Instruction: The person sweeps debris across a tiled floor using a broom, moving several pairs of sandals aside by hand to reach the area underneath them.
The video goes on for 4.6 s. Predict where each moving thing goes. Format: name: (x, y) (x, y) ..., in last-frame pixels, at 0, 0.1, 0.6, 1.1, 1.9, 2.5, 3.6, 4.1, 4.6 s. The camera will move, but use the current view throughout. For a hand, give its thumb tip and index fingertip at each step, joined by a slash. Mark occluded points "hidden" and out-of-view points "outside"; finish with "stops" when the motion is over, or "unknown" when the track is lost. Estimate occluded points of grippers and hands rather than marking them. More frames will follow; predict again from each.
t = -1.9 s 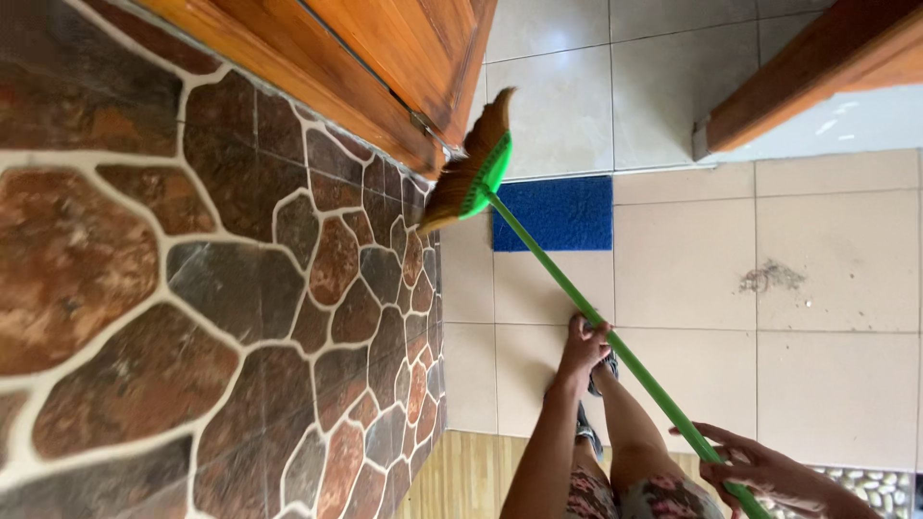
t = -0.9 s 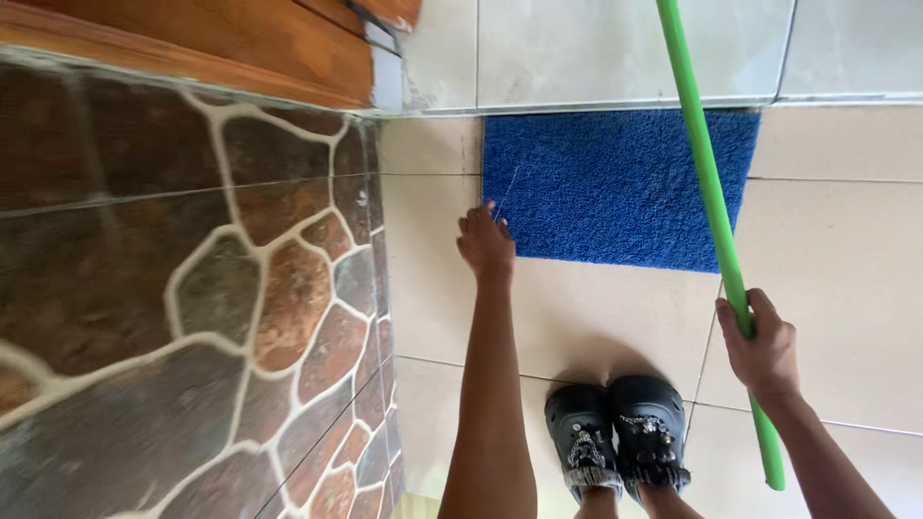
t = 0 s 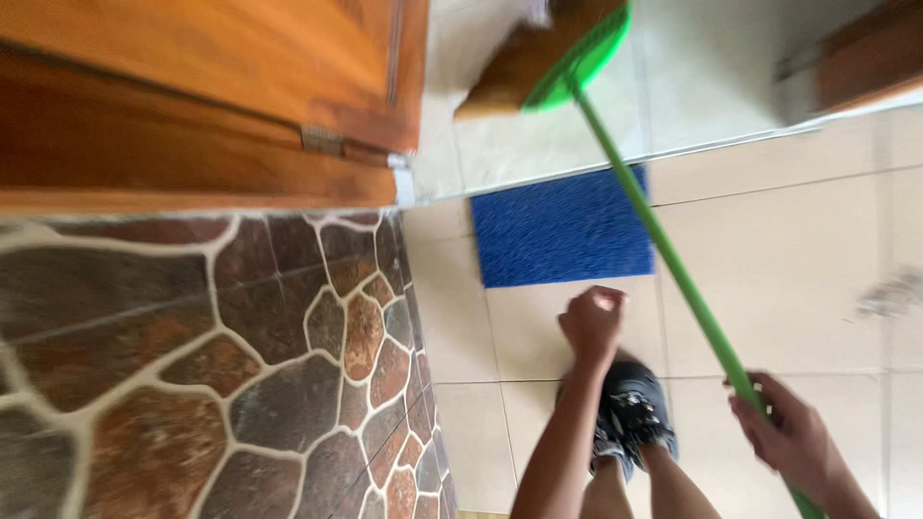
green broom with straw bristles: (642, 209) (670, 227) (823, 446) outside outside outside outside outside outside
left hand: (622, 296)/(619, 301) (683, 310)/(680, 312) (688, 492)/(669, 452) outside outside outside unknown
right hand: (732, 400)/(729, 394) (780, 470)/(787, 452) outside outside outside outside outside outside outside

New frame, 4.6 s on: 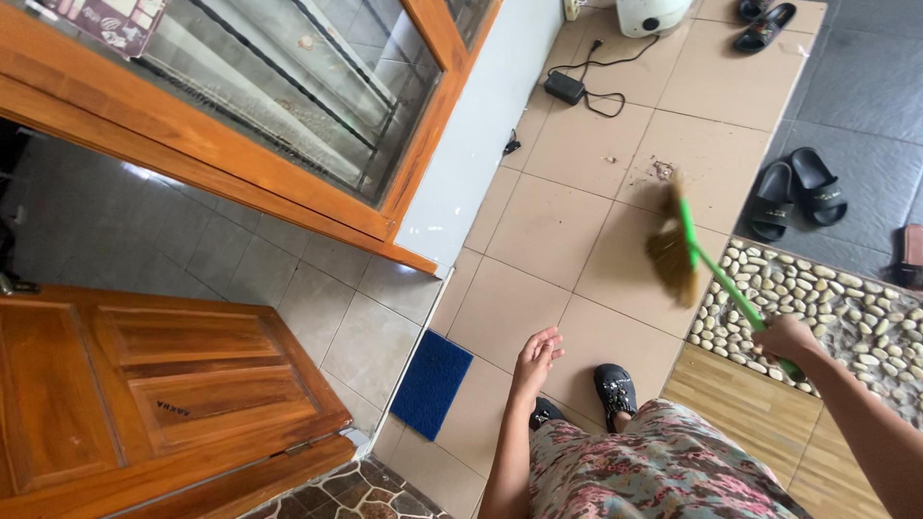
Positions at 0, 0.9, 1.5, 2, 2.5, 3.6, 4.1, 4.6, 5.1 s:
green broom with straw bristles: (718, 274) (521, 273) (488, 227) (499, 226) (580, 194) (668, 153) (664, 179) (860, 105) (769, 142)
left hand: (549, 341)/(555, 331) (494, 304)/(505, 299) (469, 243)/(479, 239) (477, 239)/(486, 235) (497, 219)/(506, 216) (570, 191)/(576, 190) (630, 172)/(636, 172) (635, 174)/(640, 172) (681, 163)/(686, 163)
right hand: (743, 335)/(748, 333) (568, 296)/(570, 297) (526, 272)/(530, 272) (541, 291)/(546, 285) (597, 258)/(603, 260) (687, 227)/(690, 229) (727, 217)/(723, 220) (874, 164)/(875, 173) (822, 221)/(811, 224)

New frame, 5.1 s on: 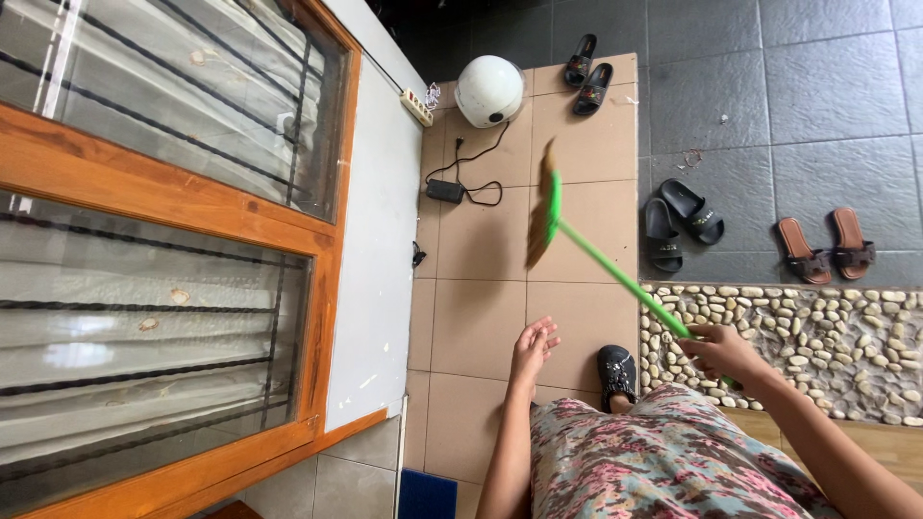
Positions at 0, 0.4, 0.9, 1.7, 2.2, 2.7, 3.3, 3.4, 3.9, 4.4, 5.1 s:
green broom with straw bristles: (613, 271) (680, 279) (595, 284) (657, 249) (605, 302) (646, 232) (660, 265) (686, 241) (553, 166) (621, 149) (621, 101)
left hand: (543, 329)/(549, 320) (548, 321)/(554, 310) (559, 318)/(566, 309) (556, 325)/(563, 316) (549, 316)/(556, 305) (565, 307)/(572, 298) (561, 293)/(566, 284) (558, 288)/(563, 279) (538, 200)/(546, 194) (493, 158)/(503, 157) (514, 113)/(525, 115)
right hand: (683, 346)/(677, 342) (741, 335)/(737, 338) (668, 364)/(665, 360) (694, 348)/(696, 346) (682, 342)/(677, 344) (674, 326)/(679, 321) (720, 314)/(715, 315) (725, 301)/(728, 306) (600, 232)/(601, 228) (644, 198)/(645, 202) (620, 148)/(618, 158)

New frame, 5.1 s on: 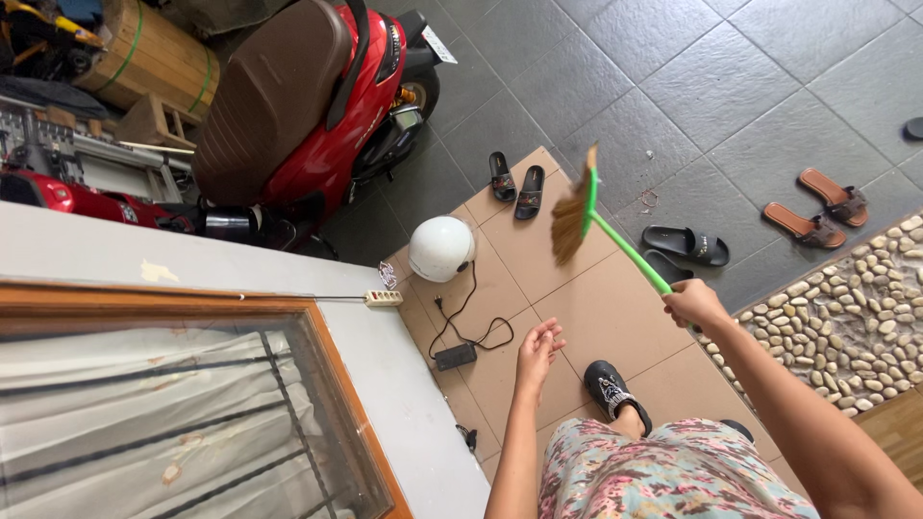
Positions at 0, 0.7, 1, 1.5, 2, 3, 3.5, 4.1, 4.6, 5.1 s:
green broom with straw bristles: (627, 251) (681, 271) (657, 257) (633, 259) (659, 286) (738, 247) (688, 276) (655, 273) (647, 243) (655, 252)
black slide sandal with white lettering: (687, 245) (687, 245) (687, 245) (687, 245) (687, 245) (687, 245) (687, 245) (687, 245) (689, 262) (720, 254)
black slide sandal with white lettering: (669, 271) (669, 271) (669, 271) (669, 271) (669, 271) (669, 271) (669, 271) (669, 271) (673, 283) (706, 285)
left hand: (548, 333)/(555, 323) (580, 322)/(588, 312) (579, 336)/(588, 327) (569, 333)/(576, 322) (579, 325)/(586, 315) (678, 322)/(682, 318) (707, 277)/(696, 278) (687, 288)/(690, 293) (679, 272)/(681, 277) (684, 280)/(688, 284)
right hand: (663, 297)/(664, 304) (718, 336)/(721, 333) (702, 359)/(704, 341) (649, 339)/(654, 339) (718, 341)/(717, 339) (783, 362)/(791, 334) (891, 397)/(856, 393) (707, 280)/(702, 270) (695, 286)/(687, 285) (729, 259)/(720, 258)

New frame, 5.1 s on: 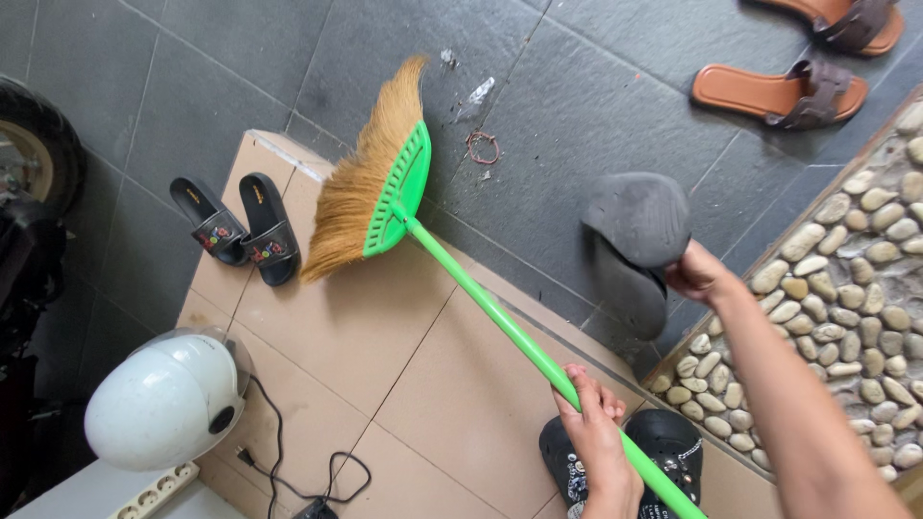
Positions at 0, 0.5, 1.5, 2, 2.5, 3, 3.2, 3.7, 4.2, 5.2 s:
green broom with straw bristles: (498, 314) (533, 360) hidden hidden hidden hidden hidden hidden hidden hidden
black slide sandal with white lettering: (637, 216) (816, 327) hidden hidden hidden hidden hidden hidden hidden hidden
black slide sandal with white lettering: (630, 288) (725, 286) hidden hidden hidden hidden hidden hidden hidden hidden
left hand: (573, 370)/(585, 370) (632, 442)/(650, 446) unknown
right hand: (656, 236)/(638, 229) (769, 342)/(778, 294) unknown

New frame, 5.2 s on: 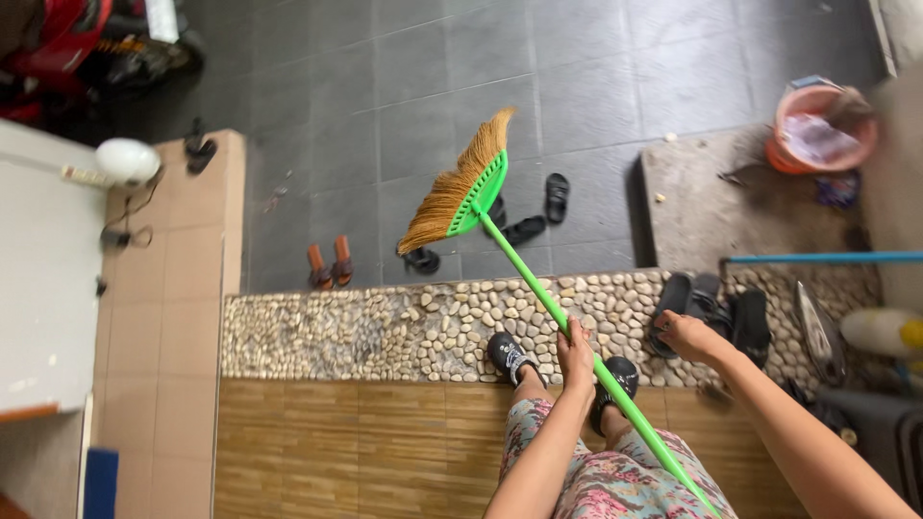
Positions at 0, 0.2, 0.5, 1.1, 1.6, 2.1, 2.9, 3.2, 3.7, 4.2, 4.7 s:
green broom with straw bristles: (537, 285) (471, 287) (370, 298) (349, 304) (380, 262) (397, 250) (388, 254) (395, 242) (450, 206) (459, 197) (451, 196)
black flip-flop: (421, 259) (421, 259) (421, 259) (421, 259) (421, 259) (421, 259) (421, 259) (455, 243) (581, 223) (594, 230) (594, 230)
black flip-flop: (496, 212) (496, 212) (496, 212) (496, 212) (496, 212) (496, 212) (443, 241) (469, 229) (607, 214) (615, 219) (615, 219)
black two-strap buckle sandal: (524, 229) (524, 229) (524, 229) (524, 229) (524, 229) (524, 229) (524, 229) (524, 229) (524, 229) (526, 227) (543, 208)
left hand: (570, 316)/(582, 324) (504, 308)/(515, 307) (406, 309)/(420, 307) (371, 305)/(377, 308) (410, 270)/(422, 275) (420, 254)/(430, 258) (410, 262)/(418, 264) (421, 254)/(428, 257) (466, 225)/(471, 232) (474, 217)/(478, 225) (466, 218)/(470, 224)
right hand: (656, 335)/(656, 320) (578, 313)/(575, 304) (488, 291)/(490, 285) (478, 258)/(481, 250) (496, 227)/(501, 223) (495, 225)/(499, 215) (441, 256)/(432, 256) (474, 241)/(467, 237) (601, 232)/(595, 227) (527, 234)/(526, 217) (545, 205)/(566, 207)

